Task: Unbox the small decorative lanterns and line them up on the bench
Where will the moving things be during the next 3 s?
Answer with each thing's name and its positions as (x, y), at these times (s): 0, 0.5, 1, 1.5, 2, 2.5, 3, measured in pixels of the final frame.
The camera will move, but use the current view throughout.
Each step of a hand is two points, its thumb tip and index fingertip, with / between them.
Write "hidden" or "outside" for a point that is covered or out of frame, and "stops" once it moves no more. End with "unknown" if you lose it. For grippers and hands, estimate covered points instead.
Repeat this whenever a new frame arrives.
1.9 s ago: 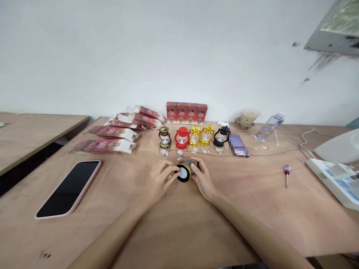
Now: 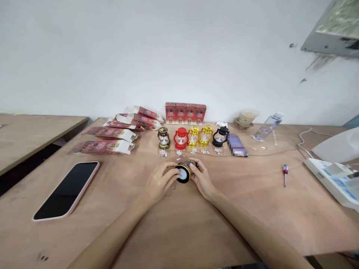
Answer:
small white battery cover: (182, 174) (182, 175) (180, 177) (181, 176) (183, 180) (181, 181) (179, 182)
left hand: (177, 175)/(179, 173) (175, 180)/(183, 176) (174, 184)/(177, 185) (177, 180)/(184, 178) (182, 180)/(187, 173) (179, 182)/(186, 176) (176, 183)/(179, 183)
right hand: (190, 165)/(190, 161) (189, 166)/(190, 163) (187, 168)/(188, 165) (188, 167)/(188, 163) (187, 168)/(188, 163) (186, 168)/(187, 163) (184, 170)/(185, 165)

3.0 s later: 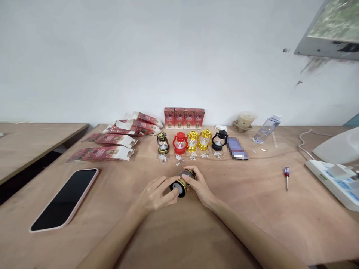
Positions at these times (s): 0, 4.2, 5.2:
bronze and black lantern: (182, 184) (184, 173) (162, 170)
small white battery cover: (178, 188) hidden (167, 190)
left hand: (175, 189)/(178, 189) (173, 186)/(174, 159) (161, 172)/(166, 164)
right hand: (183, 176)/(184, 171) (190, 165)/(182, 161) (166, 170)/(168, 165)

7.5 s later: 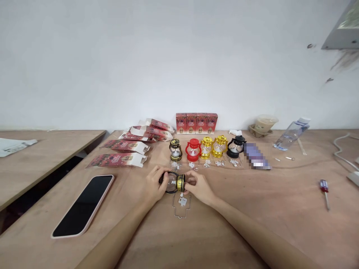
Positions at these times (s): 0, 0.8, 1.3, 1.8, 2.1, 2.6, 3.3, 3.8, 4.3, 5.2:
bronze and black lantern: (173, 182) (174, 182) (174, 180) (172, 180) (171, 180) (170, 178) (165, 176) (170, 171) (171, 172) (173, 174)
small white battery cover: (183, 201) (183, 201) (183, 201) (183, 201) (183, 201) (183, 201) (183, 201) (182, 202) (184, 201) (178, 194)
thin wire lantern handle: (181, 210) (181, 210) (181, 210) (181, 210) (181, 210) (181, 210) (181, 210) (179, 212) (178, 205) (172, 196)
left hand: (167, 173)/(172, 172) (166, 174)/(172, 172) (166, 174)/(171, 171) (164, 173)/(170, 171) (164, 173)/(169, 171) (161, 170)/(166, 169) (158, 166)/(163, 168) (167, 164)/(168, 164) (190, 176)/(187, 176) outside/(214, 265)
right hand: (184, 187)/(182, 179) (183, 185)/(181, 178) (185, 184)/(185, 181) (183, 184)/(183, 182) (181, 181)/(183, 183) (183, 180)/(184, 183) (181, 186)/(180, 187) (178, 227)/(178, 194) (185, 216)/(188, 201) (199, 178)/(196, 176)

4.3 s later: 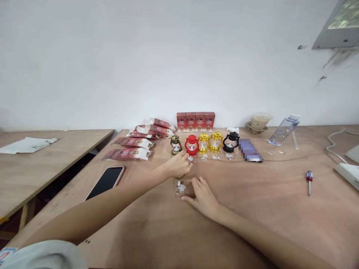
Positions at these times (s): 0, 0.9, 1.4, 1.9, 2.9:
red Christmas lantern box: (182, 122) (182, 122) (179, 120) (177, 117) (199, 176)
thin wire lantern handle: (178, 191) (173, 184) (173, 184) (173, 184) hidden
left hand: (187, 167)/(185, 167) (209, 237)/(205, 232) unknown
right hand: (183, 198)/(186, 187) (194, 167)/(192, 165) (182, 115)/(181, 112) (175, 119)/(179, 109) (225, 168)/(221, 160)

